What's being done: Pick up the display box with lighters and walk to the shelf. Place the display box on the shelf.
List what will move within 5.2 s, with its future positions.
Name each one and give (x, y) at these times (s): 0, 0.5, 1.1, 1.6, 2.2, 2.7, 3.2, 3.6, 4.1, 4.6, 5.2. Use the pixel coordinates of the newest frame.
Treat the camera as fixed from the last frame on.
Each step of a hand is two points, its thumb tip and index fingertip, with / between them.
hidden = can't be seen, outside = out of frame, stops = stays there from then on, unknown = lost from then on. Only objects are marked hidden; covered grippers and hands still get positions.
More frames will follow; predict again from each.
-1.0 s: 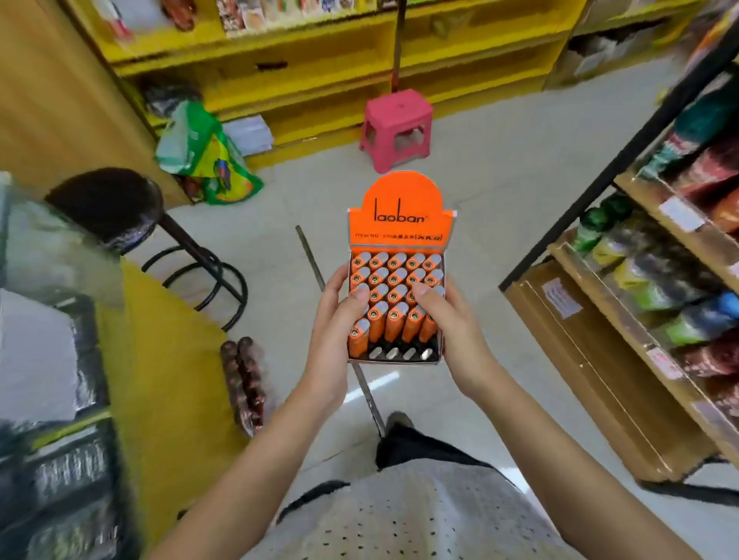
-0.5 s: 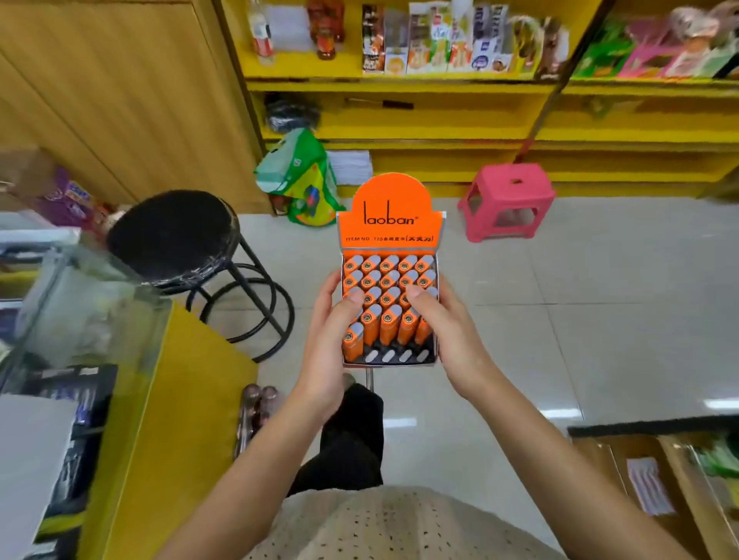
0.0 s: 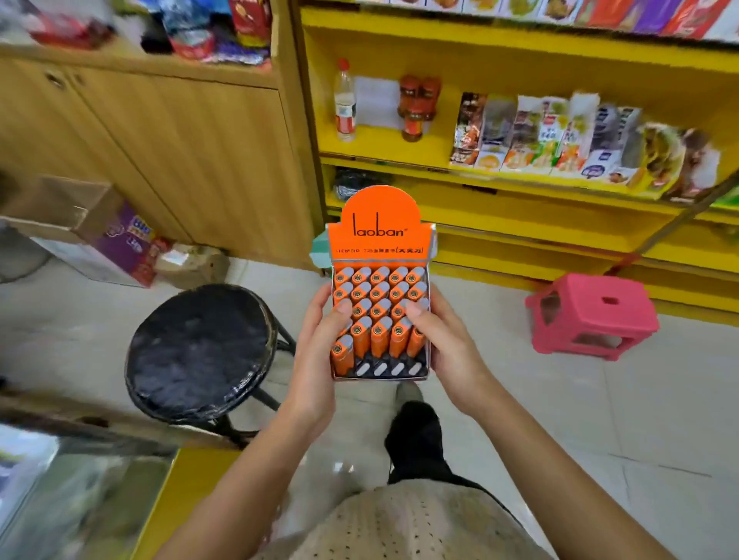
orange display box of lighters: (380, 291) (315, 106) (192, 23) outside outside outside outside outside outside outside outside
left hand: (350, 307)/(350, 282) (296, 120)/(290, 120) (174, 38)/(173, 47) outside outside outside outside outside outside outside outside
right hand: (403, 307)/(397, 275) (328, 110)/(318, 104) (208, 23)/(199, 25) outside outside outside outside outside outside outside outside

